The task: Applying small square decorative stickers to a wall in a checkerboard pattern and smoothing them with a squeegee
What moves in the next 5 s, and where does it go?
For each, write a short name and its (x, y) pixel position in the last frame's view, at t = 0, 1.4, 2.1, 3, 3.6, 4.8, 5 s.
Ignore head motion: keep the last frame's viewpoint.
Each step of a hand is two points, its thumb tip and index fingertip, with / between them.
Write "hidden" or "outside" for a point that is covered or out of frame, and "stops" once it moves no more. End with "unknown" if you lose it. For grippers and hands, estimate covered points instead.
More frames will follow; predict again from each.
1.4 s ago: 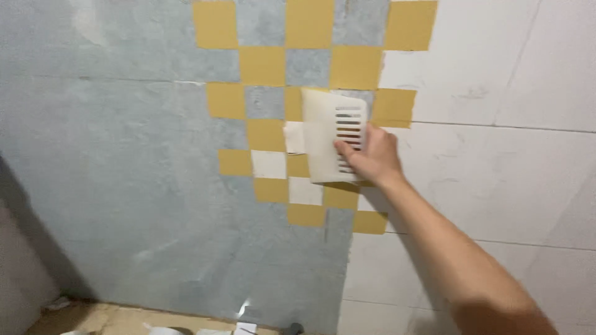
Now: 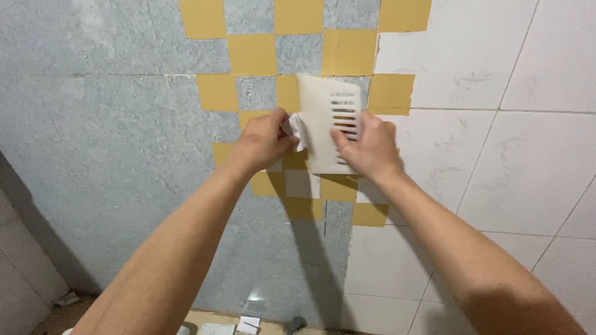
white slotted plastic squeegee: (330, 126) (325, 131) (345, 135) (336, 128) (340, 129) (335, 130) (341, 128)
white backing paper square: (294, 131) (294, 133) (294, 133) (276, 128) (282, 126) (277, 134) (276, 134)
left hand: (290, 138)/(285, 125) (269, 150)/(248, 142) (304, 166)/(284, 148) (276, 126)/(266, 123) (278, 126)/(258, 113) (255, 157)/(282, 128) (247, 160)/(281, 129)
right hand: (337, 133)/(347, 129) (330, 141)/(340, 141) (348, 136)/(360, 136) (341, 137)/(351, 134) (344, 139)/(354, 132) (336, 134)/(358, 135) (343, 135)/(363, 135)

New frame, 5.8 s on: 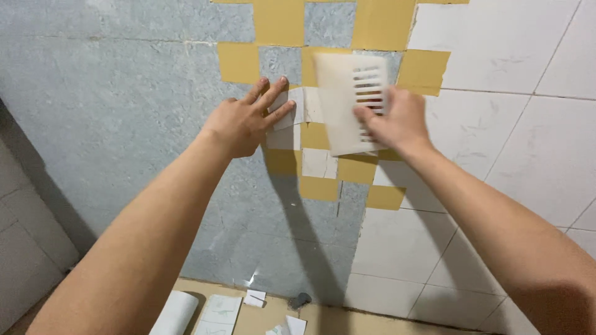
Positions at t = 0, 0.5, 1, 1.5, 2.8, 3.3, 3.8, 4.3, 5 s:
white slotted plastic squeegee: (352, 104) (351, 102) (359, 139) (330, 185) (255, 196) (261, 197) (258, 198) (265, 202) (262, 224)
white backing paper square: (288, 108) (283, 105) (268, 127) (274, 304) stops
left hand: (250, 137)/(291, 102) (252, 135)/(284, 104) (256, 149)/(262, 114) (306, 221)/(313, 182) (229, 208)/(236, 199) (232, 209)/(241, 200) (232, 211)/(239, 201) (228, 216)/(238, 205) (241, 224)/(245, 219)
right hand: (357, 110)/(373, 107) (357, 107)/(369, 105) (343, 159)/(326, 128) (323, 202)/(305, 189) (343, 95)/(337, 89) (340, 94)/(338, 83) (346, 106)/(334, 94) (336, 105)/(326, 97) (324, 107)/(324, 110)

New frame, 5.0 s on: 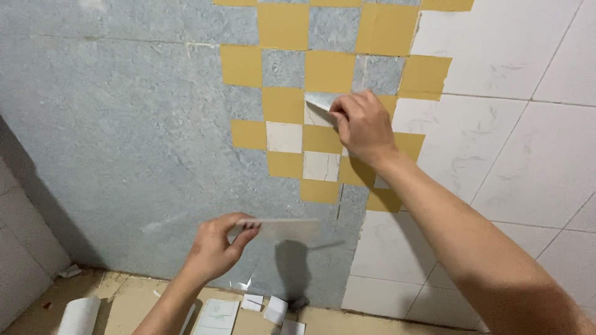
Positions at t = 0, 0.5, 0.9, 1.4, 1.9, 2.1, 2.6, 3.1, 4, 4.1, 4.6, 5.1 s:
white slotted plastic squeegee: (275, 228) (266, 189) (275, 176) (277, 180) (273, 178) (277, 184) (296, 177) (299, 176) (306, 175) (306, 174) (302, 176) (273, 191)
left hand: (254, 228)/(257, 223) (284, 123)/(279, 104) (306, 116)/(300, 116) (312, 113)/(304, 112) (310, 115)/(304, 106) (311, 120)/(305, 118) (315, 106)/(307, 117) (316, 108)/(307, 117) (317, 106)/(308, 116) (317, 106)/(308, 116) (320, 102)/(307, 122) (305, 125)/(288, 139)
right hand: (338, 111)/(337, 114) (341, 107)/(343, 107) (345, 113)/(346, 94) (349, 110)/(354, 102) (341, 114)/(362, 112) (343, 117)/(347, 114) (346, 117)/(341, 109) (346, 117)/(341, 108) (347, 115)/(341, 103) (347, 116)/(341, 104) (344, 118)/(337, 103) (341, 143)/(339, 108)

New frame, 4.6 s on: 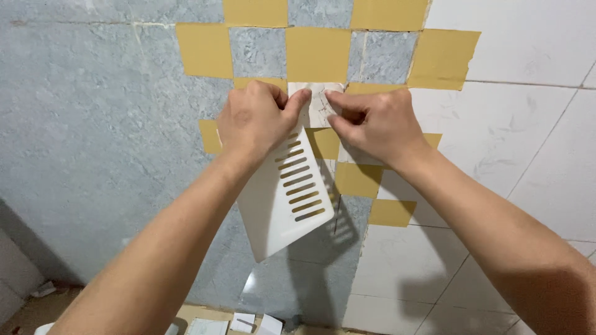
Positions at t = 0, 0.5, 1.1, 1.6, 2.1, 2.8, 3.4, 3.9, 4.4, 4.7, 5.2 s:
white slotted plastic squeegee: (282, 194) (247, 212) (248, 292) outside outside outside (259, 225) (260, 205) (249, 201) (252, 196) (252, 193)
white marble-pattern square sticker: (316, 104) (313, 106) (313, 106) (305, 109) (302, 109) (306, 112) (311, 119) (313, 106) stops
left hand: (303, 94)/(287, 121) (286, 126)/(265, 143) (293, 182)/(263, 203) (273, 270)/(245, 294) (261, 272)/(246, 302) (235, 240)/(254, 274) (293, 132)/(271, 103) (300, 116)/(284, 120) (291, 109)/(277, 115) stops
right hand: (337, 114)/(327, 96) (334, 148)/(330, 102) (341, 157)/(339, 91) (320, 103)/(305, 100) (315, 89)/(308, 96) (333, 93)/(326, 99) (321, 108)/(327, 104) (351, 111)/(344, 91) (353, 126)/(344, 118) stops

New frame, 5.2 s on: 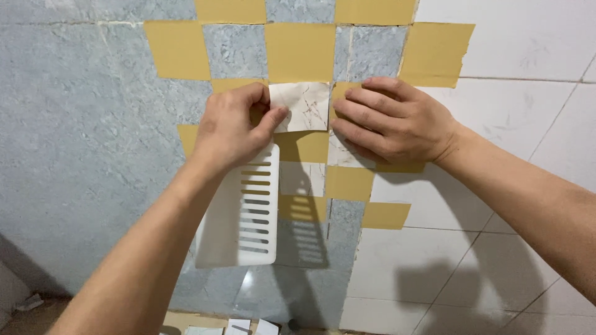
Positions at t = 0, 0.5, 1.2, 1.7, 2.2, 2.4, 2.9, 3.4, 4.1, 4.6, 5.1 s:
white slotted plastic squeegee: (238, 207) (241, 205) (236, 205) (239, 205) (246, 205) (251, 204) (237, 212) (216, 261) (194, 305) (265, 236) (307, 149)
left hand: (280, 110)/(265, 118) (281, 111)/(264, 118) (280, 112)/(265, 120) (280, 111)/(263, 120) (282, 110)/(267, 118) (282, 110)/(269, 118) (260, 115)/(244, 136) (272, 146)/(244, 176) (247, 170)/(216, 200) (198, 241)/(214, 204) (284, 162)/(285, 129)
right hand: (342, 136)/(333, 120) (340, 136)/(327, 116) (337, 137)/(322, 119) (338, 137)/(323, 117) (337, 136)/(322, 117) (338, 137)/(322, 120) (339, 141)/(322, 124) (319, 151)/(294, 115) (327, 184)/(305, 139) (318, 246)/(274, 225) (321, 168)/(295, 146)

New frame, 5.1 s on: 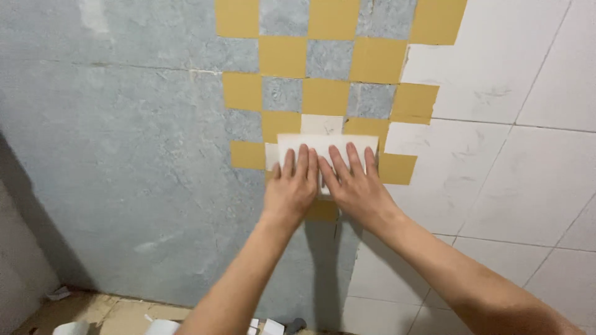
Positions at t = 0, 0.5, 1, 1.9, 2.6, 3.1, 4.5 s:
white slotted plastic squeegee: (327, 162) (319, 202) (300, 269) (284, 324) hidden hidden hidden
yellow square sticker: (367, 129) (367, 129) (367, 129) (367, 142) (376, 143) (385, 147) (421, 146)
left hand: (309, 170)/(312, 148) (302, 204)/(306, 188) (276, 274)/(288, 252) outside/(270, 316) unknown
right hand: (336, 176)/(319, 159) (326, 225)/(314, 197) (354, 133)/(350, 121) (367, 110)/(367, 116) (360, 128)/(358, 133) (375, 143)/(374, 141) (400, 161)/(395, 148)

